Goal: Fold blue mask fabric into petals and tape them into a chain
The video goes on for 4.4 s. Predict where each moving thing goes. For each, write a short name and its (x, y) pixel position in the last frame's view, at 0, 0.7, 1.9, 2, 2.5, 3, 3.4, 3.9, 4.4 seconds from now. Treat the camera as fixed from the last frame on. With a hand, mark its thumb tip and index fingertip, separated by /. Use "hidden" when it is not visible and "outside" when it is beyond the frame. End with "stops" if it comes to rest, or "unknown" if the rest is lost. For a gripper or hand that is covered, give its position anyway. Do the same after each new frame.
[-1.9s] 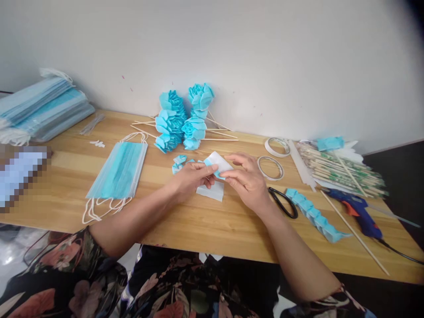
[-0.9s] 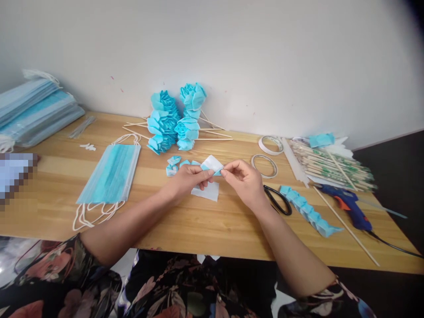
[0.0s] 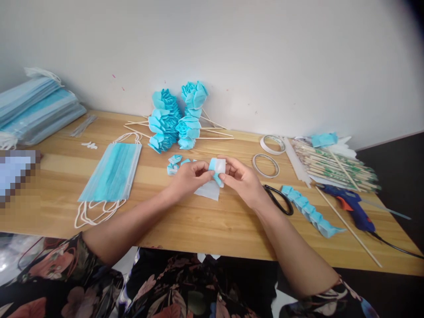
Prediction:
small blue and white mask fabric piece: (217, 170) (219, 178) (215, 161) (215, 161) (211, 162) stops
left hand: (214, 173)/(208, 180) (217, 178)/(210, 188) (214, 164)/(212, 176) (216, 164)/(214, 176) (213, 164)/(213, 173) (214, 166)/(216, 170) (212, 169)/(217, 169) (213, 174)/(217, 172) (216, 173)/(213, 180)
right hand: (219, 175)/(216, 158) (221, 172)/(222, 172) (214, 176)/(219, 172) (213, 175)/(219, 172) (222, 172)/(218, 172) (219, 171)/(218, 173) (222, 170)/(221, 173) stops

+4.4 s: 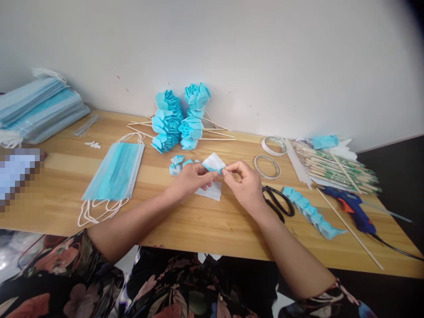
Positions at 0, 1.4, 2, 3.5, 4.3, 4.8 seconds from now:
small blue and white mask fabric piece: (214, 163) (221, 176) (216, 178) (222, 176) (219, 163) (219, 164)

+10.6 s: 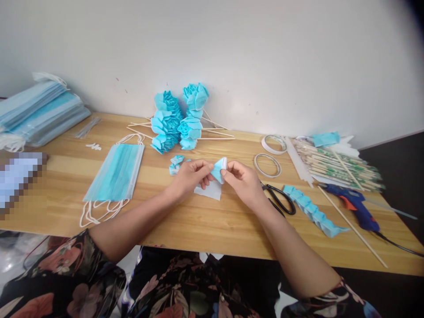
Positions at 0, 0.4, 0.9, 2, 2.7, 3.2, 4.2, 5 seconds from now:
small white tape strip: hidden hidden hidden (259, 175) (230, 200) (223, 196) (225, 190) (234, 185)
left hand: (216, 165)/(211, 176) (220, 173)/(213, 178) (216, 169)/(208, 175) (218, 171)/(209, 176) (219, 172)/(210, 177) (220, 172)/(212, 176) (223, 172)/(217, 178) (224, 178)/(217, 182)
right hand: (221, 172)/(226, 177) (221, 172)/(226, 178) (273, 145)/(268, 145) (261, 177)/(258, 178) (236, 198)/(227, 186) (225, 193)/(216, 185) (229, 188)/(220, 178) (236, 186)/(222, 175)

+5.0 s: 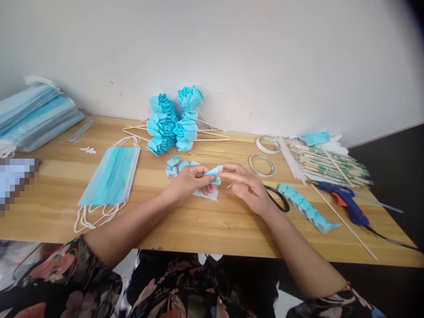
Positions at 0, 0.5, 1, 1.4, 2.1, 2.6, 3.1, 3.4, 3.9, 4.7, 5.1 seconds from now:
small white tape strip: (230, 185) (226, 188) (227, 187) (235, 180) (232, 191) (233, 194) (234, 195) (228, 197) (231, 193) (224, 195) (222, 197)
left hand: (220, 178)/(213, 183) (219, 178)/(213, 183) (219, 178)/(214, 183) (217, 177)/(213, 181) (219, 177)/(213, 181) (220, 178)/(214, 182) (220, 177)/(215, 181) (220, 175)/(216, 180) (216, 169)/(211, 175) stops
right hand: (231, 186)/(218, 175) (230, 187)/(216, 177) (228, 187)/(215, 175) (234, 182)/(219, 172) (229, 193)/(217, 172) (232, 195)/(218, 177) (231, 196)/(220, 170) (227, 197)/(223, 165) (229, 195)/(221, 170) (228, 194)/(215, 182) (226, 197)/(213, 183)

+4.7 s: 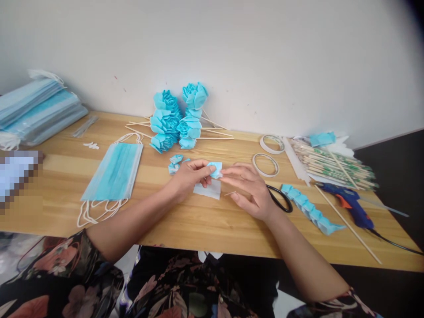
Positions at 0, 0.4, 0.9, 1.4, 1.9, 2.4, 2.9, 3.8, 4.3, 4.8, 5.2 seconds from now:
small white tape strip: (228, 193) (225, 195) (228, 190) (229, 187) (231, 186) (237, 180) (242, 175) (244, 177) (239, 184) stops
right hand: (231, 193)/(219, 180) (229, 196)/(216, 181) (231, 189)/(218, 177) (230, 188)/(216, 176) (231, 187)/(218, 176) (237, 180)/(222, 173) (241, 177)/(225, 170) (241, 176)/(223, 171) (239, 183)/(219, 172) stops

